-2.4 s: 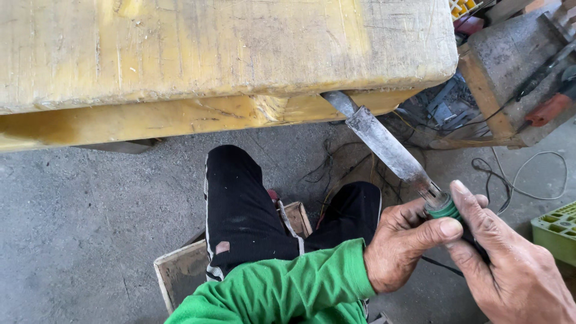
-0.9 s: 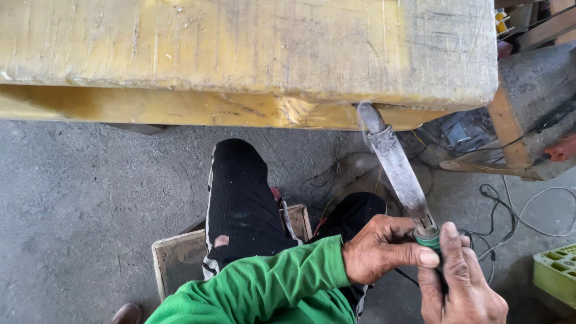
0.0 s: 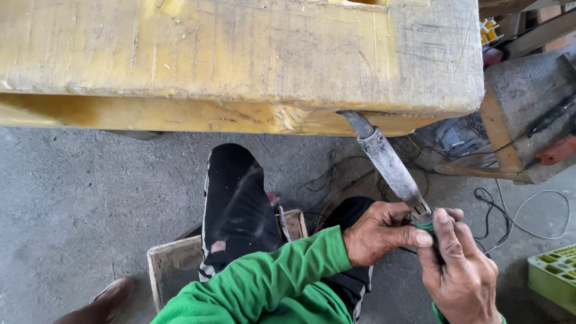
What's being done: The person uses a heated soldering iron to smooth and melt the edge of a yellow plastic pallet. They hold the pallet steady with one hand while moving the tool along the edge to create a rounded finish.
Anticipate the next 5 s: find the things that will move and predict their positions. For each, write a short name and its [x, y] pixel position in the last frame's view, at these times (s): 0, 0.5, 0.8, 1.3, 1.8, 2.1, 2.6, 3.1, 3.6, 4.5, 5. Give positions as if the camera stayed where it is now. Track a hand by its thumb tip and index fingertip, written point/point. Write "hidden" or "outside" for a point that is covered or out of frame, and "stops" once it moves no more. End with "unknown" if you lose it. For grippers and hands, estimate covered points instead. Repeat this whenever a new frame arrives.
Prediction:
soldering iron with green handle: [403, 185] [396, 185] [394, 199] [385, 205] [394, 193] [402, 196] [422, 201] [425, 204] [427, 205] [431, 205] [428, 201]
left hand: [421, 237]/[437, 222] [414, 234]/[431, 219] [413, 259]/[420, 252] [412, 260]/[419, 251] [418, 247]/[425, 235] [429, 251]/[434, 242] [449, 258]/[452, 255] [448, 268]/[452, 261] [447, 267]/[448, 265] [455, 265]/[449, 267] [453, 257]/[458, 252]
right hand: [423, 236]/[444, 206] [412, 232]/[432, 204] [409, 259]/[432, 229] [404, 266]/[420, 232] [412, 252]/[428, 221] [424, 257]/[441, 222] [444, 264]/[465, 228] [443, 273]/[465, 238] [442, 271]/[469, 237] [450, 272]/[473, 234] [449, 268]/[467, 229]

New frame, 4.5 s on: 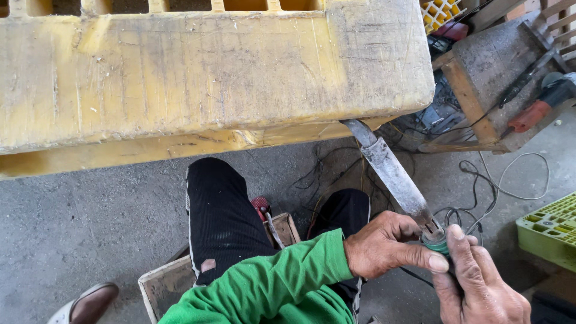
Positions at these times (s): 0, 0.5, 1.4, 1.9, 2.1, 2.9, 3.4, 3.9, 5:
soldering iron with green handle: [410, 200] [408, 196] [392, 199] [412, 199] [409, 204] [430, 196] [440, 195] [444, 196] [432, 199]
left hand: [438, 262]/[435, 262] [435, 256]/[442, 246] [428, 263]/[432, 259] [434, 264]/[438, 253] [431, 265]/[430, 257] [477, 255]/[480, 250] [495, 256]/[490, 260] [495, 256]/[488, 257] [442, 271]/[442, 239]
right hand: [436, 267]/[454, 227] [435, 262]/[449, 221] [427, 273]/[435, 220] [434, 266]/[453, 232] [428, 261]/[448, 233] [476, 265]/[486, 214] [491, 267]/[492, 210] [494, 267]/[499, 211] [450, 267]/[471, 221]

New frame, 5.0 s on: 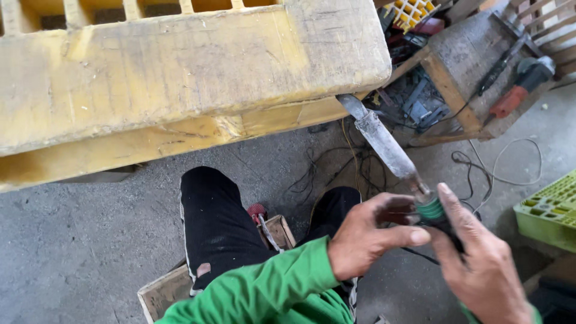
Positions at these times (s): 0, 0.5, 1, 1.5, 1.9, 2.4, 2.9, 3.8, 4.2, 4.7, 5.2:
soldering iron with green handle: [407, 171] [366, 168] [355, 163] [364, 157] [392, 153] [406, 153] [400, 153] [393, 162] [396, 159] [396, 161] [381, 166]
left hand: [420, 235]/[422, 208] [379, 214]/[384, 204] [366, 207]/[364, 200] [381, 198]/[381, 190] [414, 195]/[413, 193] [432, 192]/[429, 196] [423, 192]/[427, 187] [425, 210]/[428, 202] [437, 209]/[436, 203] [438, 206]/[439, 201] [418, 216]/[422, 205]
right hand: [431, 233]/[444, 186] [377, 218]/[393, 186] [358, 210]/[373, 182] [375, 199]/[388, 171] [415, 194]/[426, 163] [435, 192]/[445, 161] [425, 193]/[435, 159] [430, 221]/[436, 176] [446, 224]/[444, 172] [449, 221]/[446, 168] [429, 232]/[430, 175]

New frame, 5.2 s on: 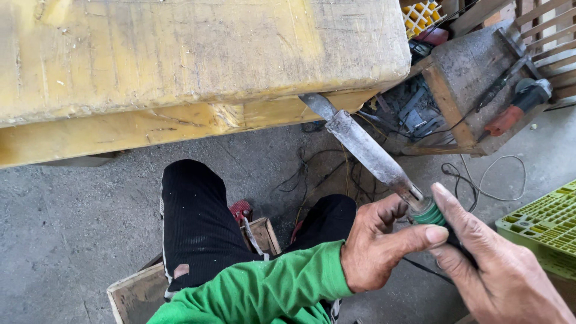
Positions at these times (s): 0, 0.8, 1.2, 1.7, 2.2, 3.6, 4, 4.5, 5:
soldering iron with green handle: [394, 176] [404, 180] [408, 179] [370, 190] [345, 176] [341, 177] [351, 175] stops
left hand: [435, 234]/[437, 222] [441, 237]/[445, 226] [446, 238]/[450, 227] [381, 234]/[379, 225] [351, 218]/[348, 213] [353, 216]/[352, 209] [363, 215]/[363, 209] [359, 215]/[356, 210] [364, 216]/[362, 211]
right hand: [438, 249]/[443, 190] [444, 253]/[455, 197] [446, 253]/[460, 198] [369, 238]/[387, 207] [339, 227]/[356, 196] [339, 223]/[358, 193] [351, 219]/[371, 192] [342, 222]/[364, 193] [350, 221]/[369, 195]

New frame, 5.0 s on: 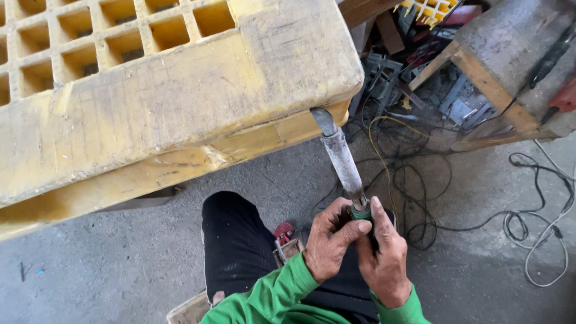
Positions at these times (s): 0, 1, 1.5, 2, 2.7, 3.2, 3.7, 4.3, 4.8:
soldering iron with green handle: [350, 181] [352, 177] [359, 174] [374, 171] [359, 174] [355, 164] [345, 155] [342, 166] [337, 157]
left hand: [366, 222]/[367, 217] [367, 217]/[366, 210] [380, 213]/[379, 210] [405, 215]/[408, 208] [385, 217]/[386, 213] [378, 202]/[383, 188] [360, 184]/[362, 161] [358, 201]/[354, 195] [353, 187]/[356, 163]
right hand: [362, 228]/[375, 198] [360, 223]/[374, 191] [378, 218]/[386, 185] [408, 223]/[411, 180] [390, 221]/[389, 188] [381, 202]/[382, 172] [363, 181]/[369, 158] [363, 202]/[368, 174] [353, 184]/[359, 161]

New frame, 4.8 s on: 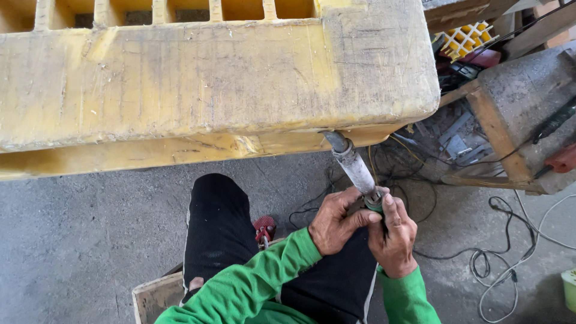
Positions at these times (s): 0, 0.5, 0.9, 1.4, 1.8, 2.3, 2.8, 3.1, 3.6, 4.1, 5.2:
soldering iron with green handle: [364, 182] [356, 189] [359, 199] [345, 200] [331, 203] [353, 196] [368, 204] [369, 202] [373, 202] [391, 212] [419, 227]
left hand: [378, 217]/[381, 192] [371, 224]/[368, 200] [372, 244]/[367, 227] [329, 243]/[324, 227] [271, 97]/[264, 53] [310, 53]/[291, 27] [277, 66]/[272, 47] [295, 212]/[299, 201] [380, 248]/[387, 225] [407, 262]/[418, 255] [436, 288]/[445, 287]
right hand: [371, 211]/[390, 193] [360, 220]/[379, 199] [364, 243]/[384, 215] [341, 242]/[364, 214] [323, 244]/[348, 218] [344, 241]/[366, 216] [369, 239]/[392, 220] [371, 229]/[394, 210] [383, 241]/[401, 215] [406, 263]/[427, 230] [433, 292]/[459, 254]

